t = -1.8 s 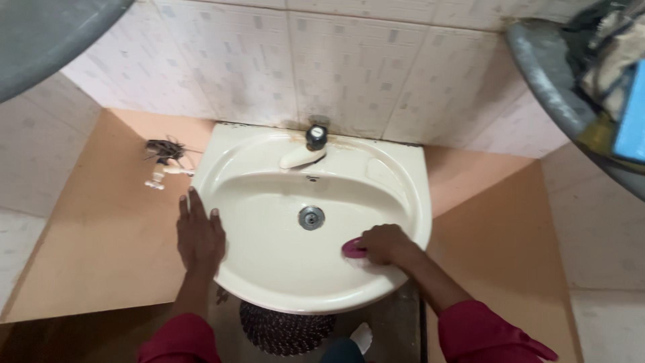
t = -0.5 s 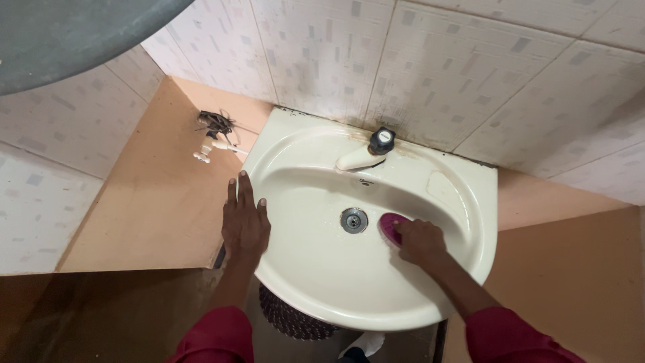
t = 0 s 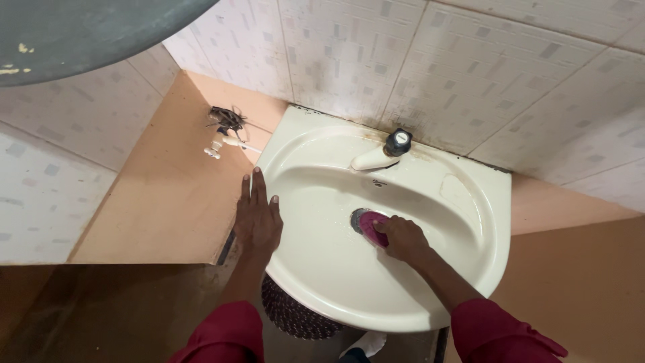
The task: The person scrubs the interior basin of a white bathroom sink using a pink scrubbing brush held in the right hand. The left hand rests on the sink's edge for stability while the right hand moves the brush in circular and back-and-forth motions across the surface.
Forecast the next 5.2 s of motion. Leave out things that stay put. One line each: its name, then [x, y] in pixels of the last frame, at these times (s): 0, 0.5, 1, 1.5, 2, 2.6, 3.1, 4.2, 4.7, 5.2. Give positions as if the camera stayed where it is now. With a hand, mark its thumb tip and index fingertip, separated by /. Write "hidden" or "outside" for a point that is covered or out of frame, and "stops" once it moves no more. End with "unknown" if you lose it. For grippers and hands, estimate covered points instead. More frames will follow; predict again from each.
pink scrubbing brush: [376, 229] [399, 254] [384, 265] [363, 274] [328, 269] [361, 281] [369, 285] [384, 283] [380, 286] [373, 288]
left hand: [274, 197]/[257, 170] [275, 197]/[257, 169] [274, 195]/[257, 168] [273, 194]/[254, 169] [274, 191]/[255, 167] [277, 194]/[258, 170] [274, 201]/[252, 176] [329, 238]/[310, 209] stops
right hand: [387, 244]/[375, 224] [410, 270]/[402, 257] [389, 280]/[380, 266] [384, 282]/[362, 278] [350, 289]/[334, 274] [382, 298]/[361, 277] [386, 300]/[364, 277] [406, 294]/[387, 278] [397, 300]/[383, 282] [393, 299]/[372, 280]

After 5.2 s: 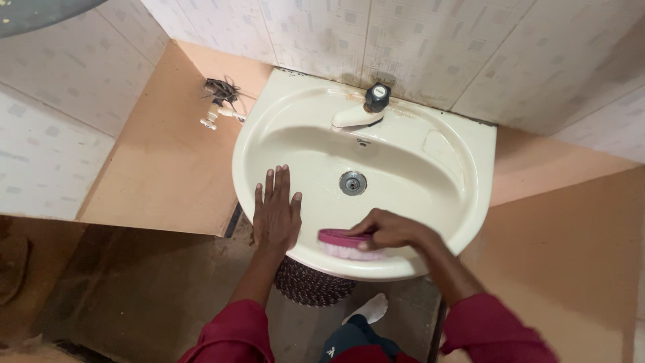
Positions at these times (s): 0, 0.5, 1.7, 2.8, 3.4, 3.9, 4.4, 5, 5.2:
pink scrubbing brush: [346, 241] [340, 235] [436, 191] [421, 135] [429, 126] [407, 115] [405, 116] [404, 119] [417, 123]
left hand: [298, 194]/[284, 167] [294, 190]/[279, 166] [284, 188]/[273, 169] [294, 192]/[286, 160] [300, 189]/[282, 154] [301, 191]/[278, 152] [298, 188]/[274, 155] stops
right hand: [364, 251]/[346, 235] [352, 249]/[341, 228] [444, 217]/[441, 194] [415, 165]/[423, 137] [421, 150]/[428, 124] [410, 142]/[409, 115] [407, 141]/[405, 118] [405, 147]/[406, 124] [423, 151]/[422, 122]

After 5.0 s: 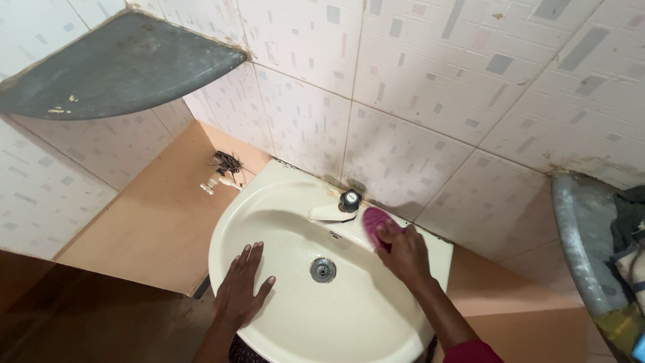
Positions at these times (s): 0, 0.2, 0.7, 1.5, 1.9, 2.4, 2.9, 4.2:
pink scrubbing brush: [379, 229] [391, 235] [407, 265] [394, 241] [396, 253] [399, 261] [379, 237] [397, 266]
left hand: [273, 275]/[258, 242] [272, 275]/[257, 240] [273, 277]/[258, 242] [273, 278]/[263, 242] [267, 275]/[257, 238] [241, 268]/[206, 243] [256, 274]/[247, 242] [256, 271]/[244, 243]
right hand: [378, 255]/[380, 233] [393, 262]/[396, 234] [405, 291]/[406, 266] [389, 267]/[393, 245] [394, 281]/[395, 253] [397, 292]/[402, 267] [381, 261]/[382, 241] [399, 289]/[393, 263]

